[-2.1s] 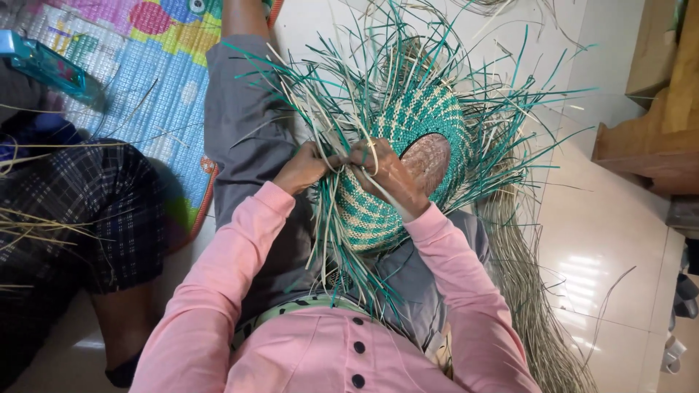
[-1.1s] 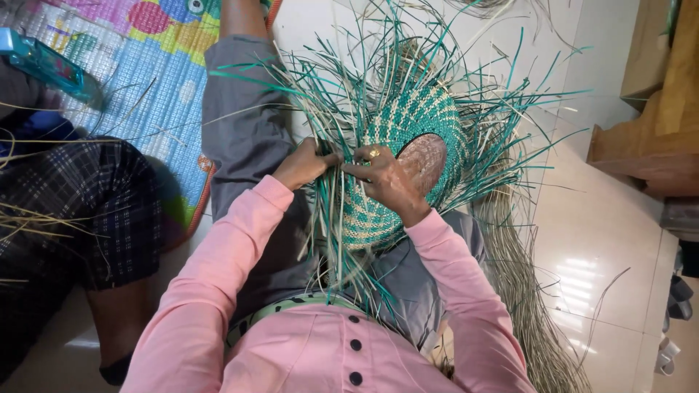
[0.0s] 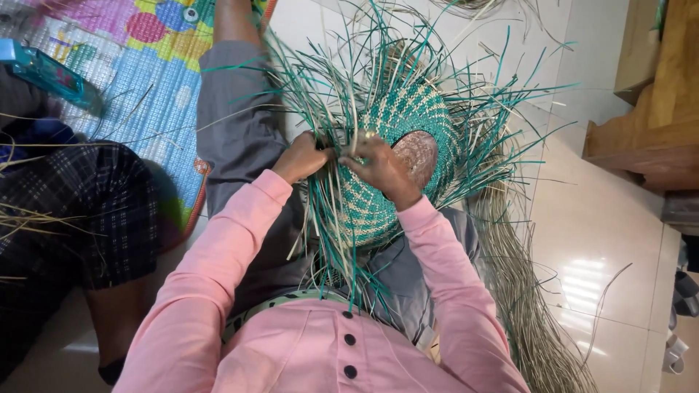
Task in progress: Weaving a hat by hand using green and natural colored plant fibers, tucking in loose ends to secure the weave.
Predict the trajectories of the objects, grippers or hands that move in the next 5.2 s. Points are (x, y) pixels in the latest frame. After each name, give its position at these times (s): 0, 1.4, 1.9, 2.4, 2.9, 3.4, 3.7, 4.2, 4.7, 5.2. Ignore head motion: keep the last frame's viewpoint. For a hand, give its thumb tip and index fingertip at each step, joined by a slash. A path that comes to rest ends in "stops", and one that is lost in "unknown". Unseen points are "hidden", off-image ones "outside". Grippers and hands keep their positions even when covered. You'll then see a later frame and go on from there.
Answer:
left hand: (340, 150)/(327, 152) (338, 153)/(330, 154) (340, 156)/(327, 148) (333, 128)/(323, 132) (323, 154)/(331, 161) (340, 162)/(338, 162) (352, 161)/(322, 139) (332, 144)/(322, 149) (316, 159)/(312, 171) (316, 152)/(316, 157)
right hand: (340, 159)/(341, 156) (346, 133)/(352, 135) (358, 166)/(349, 164) (356, 203)/(337, 212) (355, 174)/(351, 166) (353, 163)/(350, 153) (364, 147)/(368, 146) (326, 161)/(317, 166) (286, 200)/(277, 195) (349, 182)/(343, 144)

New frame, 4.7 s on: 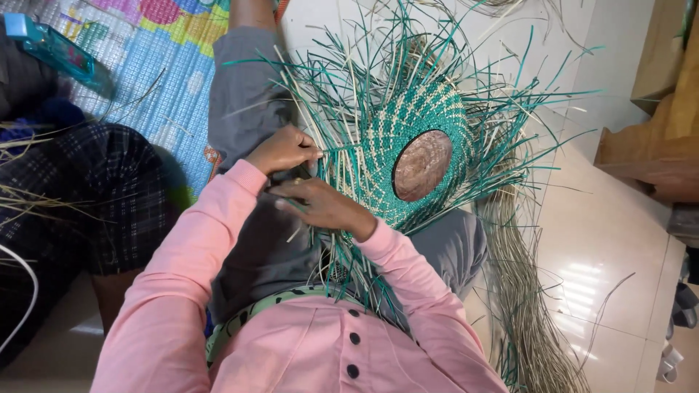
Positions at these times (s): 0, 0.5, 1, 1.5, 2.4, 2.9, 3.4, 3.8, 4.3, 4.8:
green and natural woven hat on a wooden form: (405, 163) (400, 154) (396, 156) (395, 154) (393, 156) (393, 156) (392, 156) (393, 158) stops
left hand: (316, 154)/(311, 167) (316, 148)/(315, 152) (316, 148)/(320, 144) (313, 143)/(313, 157) (315, 146)/(300, 157) (312, 145)/(309, 156) (323, 150)/(309, 161) stops
right hand: (285, 195)/(276, 190) (349, 178)/(343, 139) (318, 140)/(321, 138) (324, 160)/(316, 153) (314, 140)/(320, 142) (320, 145)/(321, 143) (316, 109)/(324, 123) (322, 142)/(329, 140) (327, 160)/(326, 155) (321, 139)/(332, 146)

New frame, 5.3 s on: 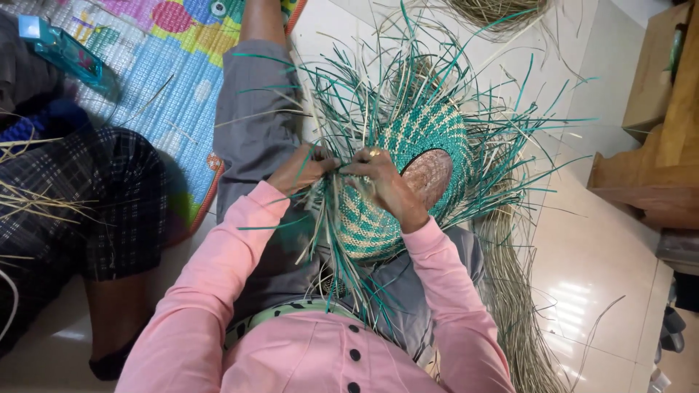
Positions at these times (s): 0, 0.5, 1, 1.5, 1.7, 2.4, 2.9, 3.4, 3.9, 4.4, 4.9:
left hand: (336, 158)/(329, 173) (339, 157)/(317, 173) (347, 161)/(327, 172) (350, 167)/(342, 173) (350, 167)/(332, 172) (351, 163)/(333, 171) (343, 164)/(338, 168) (349, 162)/(340, 163) (351, 162)/(340, 168) (352, 162)/(340, 168) (352, 156)/(333, 157)
right hand: (341, 177)/(344, 173) (340, 167)/(347, 163) (336, 157)/(346, 151) (346, 156)/(348, 148) (344, 156)/(347, 154) (341, 151)/(346, 147) (351, 177)/(348, 172) (346, 167)/(351, 165) (350, 155)/(356, 152) (357, 153)/(354, 152) (356, 165)/(357, 161)

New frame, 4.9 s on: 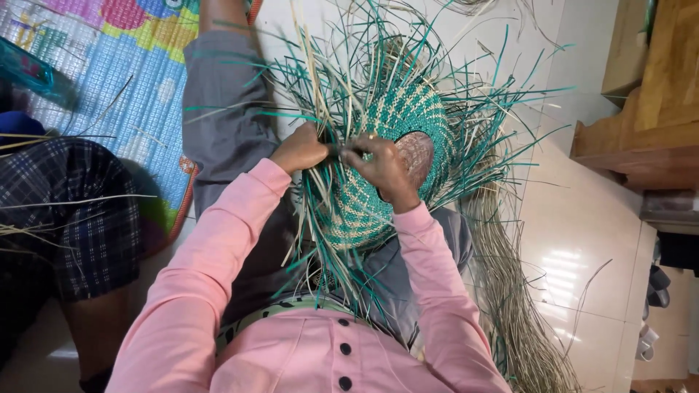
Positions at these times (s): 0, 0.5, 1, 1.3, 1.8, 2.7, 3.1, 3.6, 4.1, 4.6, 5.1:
green and natural woven hat on a wooden form: (391, 163) (388, 165) (389, 166) (392, 170) (394, 176) (399, 175) (402, 175) (401, 175) (398, 178) (394, 169) (392, 172)
left hand: (337, 144)/(318, 147) (342, 156)/(326, 155) (339, 152)/(318, 147) (337, 140)/(311, 137) (335, 159)/(326, 169) (330, 162)/(334, 166) (332, 168)/(343, 178) (335, 169)/(341, 173) (341, 146)/(339, 140) (321, 150)/(328, 154) (343, 156)/(326, 166)
right hand: (342, 154)/(343, 149) (337, 130)/(338, 128) (349, 171)/(342, 167) (345, 190)/(321, 196) (347, 206)/(332, 215) (308, 207)/(344, 164) (311, 206)/(341, 165) (311, 205)/(340, 165) (363, 164)/(375, 143) (361, 150)/(360, 144) (343, 161)/(345, 154)

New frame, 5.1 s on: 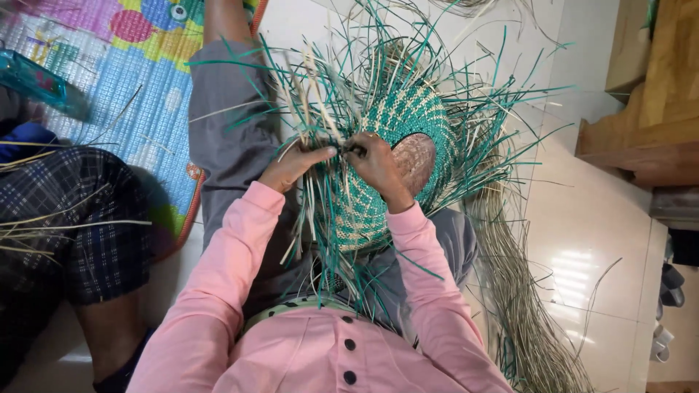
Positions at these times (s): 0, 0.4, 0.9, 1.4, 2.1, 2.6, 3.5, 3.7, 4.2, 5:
green and natural woven hat on a wooden form: (392, 166) (390, 168) (398, 162) (391, 174) (398, 177) (399, 176) (410, 164) (408, 165) (400, 178) (410, 196)
left hand: (343, 150)/(326, 161) (341, 150)/(316, 150) (318, 143)/(294, 157) (317, 158)/(309, 167) (334, 156)/(317, 166) (336, 152)/(311, 166) (342, 161)/(337, 168) (328, 175)/(340, 174) (335, 168)/(345, 169) (298, 159)/(308, 162)
right hand: (343, 156)/(345, 149) (411, 117)/(409, 122) (282, 176)/(270, 170) (359, 141)/(356, 130) (366, 116)/(369, 116) (410, 16)/(440, 3) (432, 153)/(451, 140) (431, 150)/(446, 135) (430, 163)/(443, 161) (438, 171)/(452, 181)

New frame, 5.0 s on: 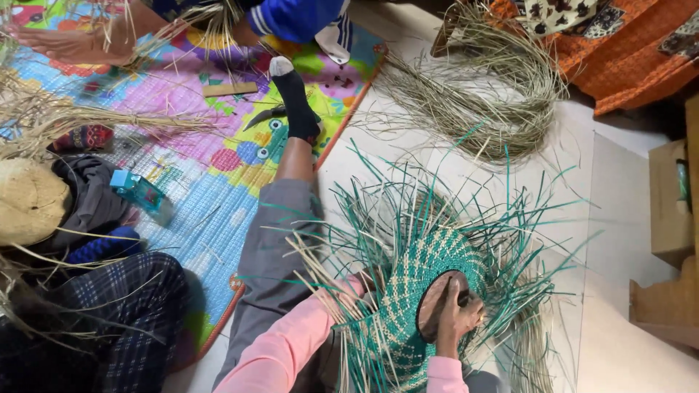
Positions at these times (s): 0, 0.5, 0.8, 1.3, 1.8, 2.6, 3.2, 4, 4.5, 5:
green and natural woven hat on a wooden form: (427, 308) (428, 303) (422, 300) (422, 299) (424, 290) (419, 282) (414, 284) (415, 276) (410, 275) (410, 264)
left hand: (323, 268)/(331, 271) (321, 272)/(329, 275) (360, 271)/(365, 275) (361, 280)/(365, 284) (343, 293)/(345, 298) (346, 282)/(333, 284) (337, 298)/(335, 304) (333, 286)/(333, 287) (332, 288)/(335, 290) (334, 276)/(338, 276)
right hand: (453, 284)/(467, 294) (457, 292)/(469, 289) (453, 292)/(466, 290) (452, 286)/(466, 286) (453, 284)/(467, 280) (448, 281)/(461, 274) (443, 279)/(455, 271) (380, 297)/(390, 260) (347, 280)/(333, 281) (340, 271)/(348, 269)

